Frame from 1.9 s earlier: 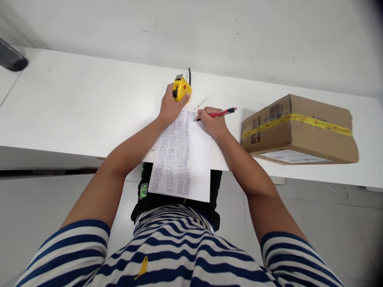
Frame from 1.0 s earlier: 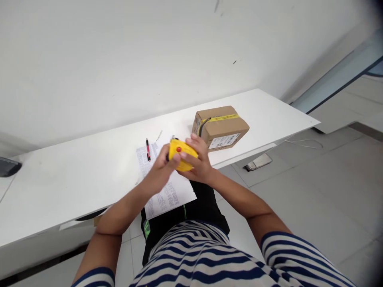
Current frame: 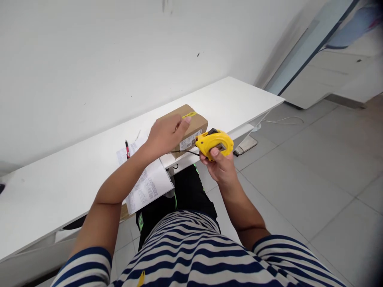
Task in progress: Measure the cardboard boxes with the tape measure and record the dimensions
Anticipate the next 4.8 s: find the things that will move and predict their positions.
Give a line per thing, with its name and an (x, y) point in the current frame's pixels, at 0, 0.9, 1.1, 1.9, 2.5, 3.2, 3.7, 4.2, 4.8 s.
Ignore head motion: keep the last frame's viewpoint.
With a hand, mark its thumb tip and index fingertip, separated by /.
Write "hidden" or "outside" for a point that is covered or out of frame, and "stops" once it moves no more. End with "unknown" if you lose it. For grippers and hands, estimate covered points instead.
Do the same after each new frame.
yellow tape measure: (215, 144) (207, 145) (198, 140) (198, 138) (198, 138) (184, 158) (118, 166) (106, 142) (108, 142)
red and black pen: (127, 150) (127, 150) (127, 150) (127, 150) (127, 150) (127, 150) (135, 152) (140, 153) (127, 162)
left hand: (193, 119)/(184, 130) (175, 108)/(166, 115) (178, 110)/(168, 116) (177, 108)/(167, 118) (177, 109)/(168, 119) (161, 121)/(151, 132) (104, 155)/(123, 153) (112, 136)/(98, 138) (117, 139)/(104, 137)
right hand: (210, 147)/(210, 137) (194, 149)/(212, 132) (188, 144)/(202, 129) (187, 142)/(201, 128) (187, 140)/(200, 131) (176, 164)/(186, 151) (124, 172)/(114, 155) (132, 146)/(130, 140) (130, 151)/(124, 158)

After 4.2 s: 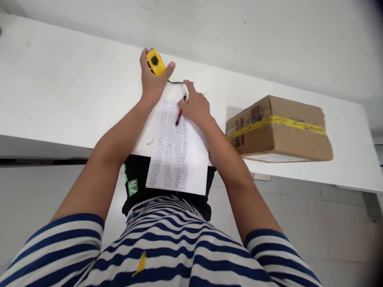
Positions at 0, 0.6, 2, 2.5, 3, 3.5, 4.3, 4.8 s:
yellow tape measure: (156, 62) (158, 66) (175, 78) (176, 78) (176, 78) (176, 77) (177, 79) (144, 14)
red and black pen: (181, 112) (161, 111) (204, 108) (204, 107) (205, 106) (205, 106) (206, 110) (179, 94)
left hand: (172, 60)/(147, 46) (176, 71)/(156, 50) (181, 95)/(177, 57) (181, 95)/(178, 56) (182, 94)/(179, 57) (181, 95)/(179, 58) (185, 93)/(177, 58) (198, 38)/outside
right hand: (179, 96)/(181, 85) (173, 101)/(160, 103) (181, 104)/(189, 115) (183, 102)/(190, 115) (183, 101)/(192, 114) (184, 101)/(192, 114) (189, 100)/(189, 105) (211, 123)/(214, 96)

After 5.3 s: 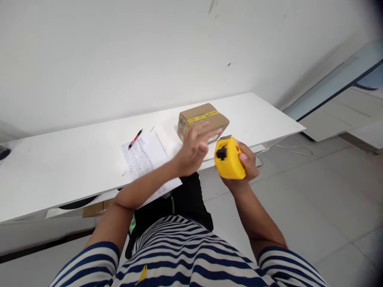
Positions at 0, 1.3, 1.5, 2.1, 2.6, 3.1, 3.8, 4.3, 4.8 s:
yellow tape measure: hidden (243, 139) (242, 117) (231, 125) (207, 168) (201, 155) (204, 153) (228, 160) (222, 152)
cardboard box with yellow tape: (202, 124) (202, 124) (202, 124) (202, 124) (202, 124) (202, 124) (202, 124) (188, 137) (187, 135)
left hand: (216, 144)/(217, 122) (183, 140)/(170, 151) (167, 129)/(158, 139) (179, 134)/(167, 145) (188, 107)/(183, 113) (194, 118)/(183, 123) (194, 105)/(191, 111) (197, 153)/(190, 125) (180, 156)/(164, 135)

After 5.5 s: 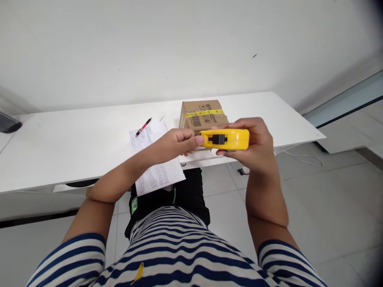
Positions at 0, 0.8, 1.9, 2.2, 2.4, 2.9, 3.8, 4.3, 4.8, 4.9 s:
yellow tape measure: (225, 140) (241, 103) (241, 106) (258, 102) (245, 113) (147, 111) (123, 122) (126, 121) (133, 122) (133, 123)
red and black pen: (143, 128) (143, 128) hidden hidden hidden hidden (145, 133) (157, 122) (163, 129) (163, 129)
left hand: (209, 138)/(193, 150) (191, 114)/(179, 123) (186, 112)/(179, 121) (184, 100)/(177, 111) (189, 104)/(178, 121) (128, 94)/(157, 116) (137, 122)/(123, 118) (137, 123)/(124, 115) (140, 122)/(129, 115) (141, 123)/(131, 116)
right hand: (213, 155)/(225, 129) (236, 115)/(241, 95) (235, 116)/(245, 95) (246, 117)/(267, 88) (229, 134)/(265, 95) (152, 117)/(143, 104) (151, 130)/(150, 130) (153, 118)/(160, 120) (149, 126)/(156, 135) (147, 128)/(158, 136)

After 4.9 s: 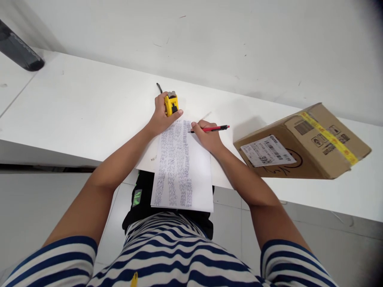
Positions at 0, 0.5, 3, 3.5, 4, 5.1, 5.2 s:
yellow tape measure: (172, 104) (173, 104) (174, 106) (172, 104) (170, 103) (357, 216) outside
red and black pen: (209, 129) (210, 129) (209, 130) (210, 128) (195, 133) (240, 171) (240, 171)
right hand: (190, 121)/(197, 134) (191, 121)/(198, 134) (192, 122)/(196, 134) (193, 121)/(201, 134) (192, 124)/(190, 117) (319, 215)/(374, 207) (369, 210)/outside

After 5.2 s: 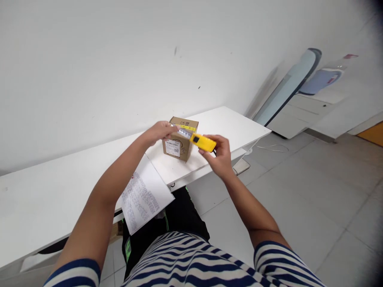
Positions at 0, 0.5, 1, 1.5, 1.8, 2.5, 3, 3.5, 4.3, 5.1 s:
yellow tape measure: (203, 143) (202, 126) (211, 104) (192, 113) (190, 113) (223, 105) (218, 157) (209, 154) (208, 137) (200, 130)
cardboard box with yellow tape: (180, 139) (180, 139) (180, 139) (180, 139) (180, 139) (180, 139) (180, 134) (174, 146) stops
left hand: (182, 128)/(171, 132) (174, 121)/(166, 124) (176, 125)/(169, 131) (178, 132)/(173, 145) (178, 130)/(176, 147) (164, 128)/(159, 135) (177, 141)/(177, 126) (164, 137)/(157, 148) (164, 137)/(160, 146) (163, 136)/(155, 145)
right hand: (199, 150)/(206, 137) (201, 127)/(207, 119) (217, 100)/(210, 102) (194, 108)/(194, 109) (194, 107)/(192, 109) (229, 112)/(233, 93) (229, 152)/(215, 151) (217, 148)/(205, 148) (205, 144)/(216, 123) (197, 134)/(199, 121)

